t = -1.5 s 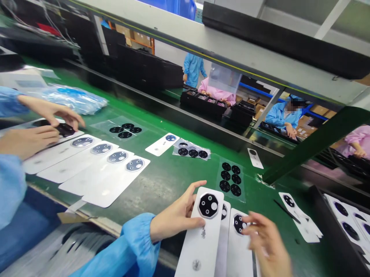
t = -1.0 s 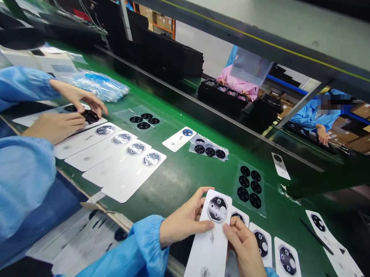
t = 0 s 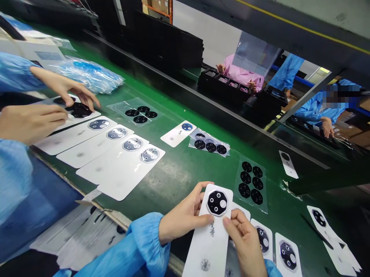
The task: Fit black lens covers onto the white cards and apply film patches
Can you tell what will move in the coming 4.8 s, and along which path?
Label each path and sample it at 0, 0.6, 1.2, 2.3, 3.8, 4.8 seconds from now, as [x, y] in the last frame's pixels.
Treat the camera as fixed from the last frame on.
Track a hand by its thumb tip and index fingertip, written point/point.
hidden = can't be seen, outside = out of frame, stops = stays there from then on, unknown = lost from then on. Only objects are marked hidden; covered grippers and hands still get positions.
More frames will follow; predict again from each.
round black lens cover: [257, 197] [257, 197] [257, 195] [258, 195] [230, 211] [223, 207]
right hand: [224, 218]/[224, 223] [247, 214]/[242, 211] [258, 201]/[259, 192] [260, 202]/[257, 191] [234, 219]/[230, 202] [230, 217]/[224, 202]

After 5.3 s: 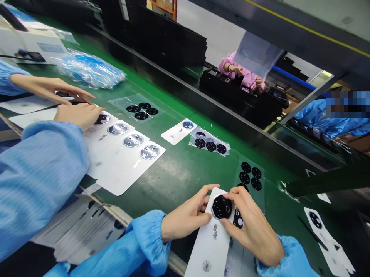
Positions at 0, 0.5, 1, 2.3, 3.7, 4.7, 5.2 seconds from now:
left hand: [217, 219]/[221, 189] [218, 219]/[222, 188] [220, 216]/[221, 189] [218, 217]/[218, 188] [211, 203]/[215, 187] [219, 217]/[216, 187] [219, 213]/[214, 187]
right hand: [228, 217]/[222, 203] [228, 217]/[223, 202] [230, 216]/[223, 204] [228, 219]/[222, 207] [225, 223]/[231, 204] [231, 227]/[234, 205] [241, 218]/[244, 200]

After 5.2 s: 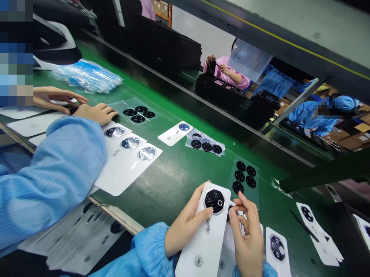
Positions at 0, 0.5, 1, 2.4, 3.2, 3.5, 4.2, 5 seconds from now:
white phone back card: hidden hidden hidden hidden [265, 152] [266, 157] [278, 165] [278, 165]
white phone back card: [228, 244] [228, 244] [228, 244] [228, 244] [228, 244] [234, 242] [232, 249] [226, 236]
round black lens cover: hidden hidden hidden hidden [264, 145] [265, 149] [277, 159] [277, 159]
left hand: [214, 207]/[210, 184] [216, 208]/[212, 184] [222, 220]/[219, 190] [236, 210]/[231, 205] [222, 232]/[235, 207] [223, 228]/[239, 193] [229, 227]/[226, 195] [226, 219]/[223, 192]
right hand: [234, 211]/[238, 195] [225, 212]/[223, 201] [234, 207]/[236, 223] [238, 209]/[233, 204] [266, 150]/[267, 150] [262, 155]/[263, 152] [238, 195]/[242, 182] [240, 194]/[239, 183]

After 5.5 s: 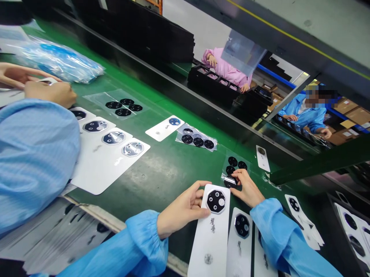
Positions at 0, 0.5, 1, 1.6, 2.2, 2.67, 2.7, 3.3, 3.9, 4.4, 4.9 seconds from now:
white phone back card: [211, 232] [210, 232] [204, 230] [203, 231] [205, 229] [212, 229] [212, 229] [211, 228] [211, 229] [212, 230] [211, 232]
round black lens cover: [231, 182] [232, 183] [232, 182] [232, 182] [241, 173] [221, 202] [221, 202] [220, 201] [219, 201] [220, 202] [218, 204]
left hand: [214, 213]/[212, 187] [215, 213]/[215, 186] [214, 214]/[217, 186] [214, 213]/[216, 186] [215, 207]/[214, 185] [217, 204]/[215, 186] [217, 204]/[215, 186] [218, 201]/[216, 185] [217, 202]/[215, 186] [216, 195]/[215, 189] [219, 197]/[214, 190]
right hand: [231, 189]/[230, 178] [232, 188]/[231, 178] [233, 188]/[232, 178] [233, 188]/[232, 177] [241, 180]/[242, 169] [227, 213]/[224, 196] [226, 212]/[224, 196] [225, 211]/[223, 195] [225, 210]/[222, 195] [225, 211]/[220, 196] [224, 210]/[221, 192]

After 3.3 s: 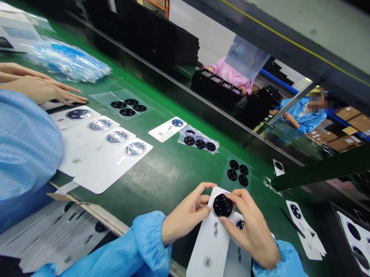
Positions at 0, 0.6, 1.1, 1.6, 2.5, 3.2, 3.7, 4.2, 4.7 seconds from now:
white phone back card: [213, 233] [213, 234] [213, 235] [213, 236] [210, 235] [208, 235] [205, 237] [207, 230] [205, 235]
left hand: [220, 205]/[218, 188] [219, 206]/[217, 189] [217, 199]/[217, 193] [221, 201]/[215, 193] [218, 196]/[212, 188] [226, 213]/[218, 188] [225, 216]/[218, 189] [224, 198]/[217, 206] [226, 195]/[212, 203]
right hand: [227, 215]/[224, 199] [226, 214]/[224, 199] [226, 215]/[221, 200] [225, 214]/[222, 196] [233, 224]/[231, 202] [234, 210]/[228, 207] [231, 210]/[229, 214] [231, 205]/[231, 217] [227, 200]/[228, 214]

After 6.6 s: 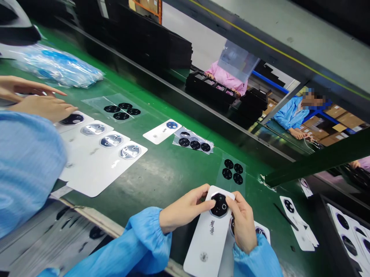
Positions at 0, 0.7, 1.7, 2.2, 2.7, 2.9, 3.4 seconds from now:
white phone back card: [210, 232] [236, 166] [252, 152] stops
white phone back card: [228, 252] [228, 252] [225, 241] [216, 239] stops
round black lens cover: [219, 205] [233, 150] [251, 146] stops
left hand: [220, 203]/[216, 202] [209, 175]/[206, 168] [222, 236]/[219, 190] [218, 226]/[217, 197] [219, 226]/[217, 199] stops
right hand: [227, 196]/[227, 205] [238, 170]/[240, 172] [227, 172]/[228, 169] [226, 169]/[227, 167] [227, 181]/[228, 170] [227, 180]/[227, 169] [229, 180]/[230, 171]

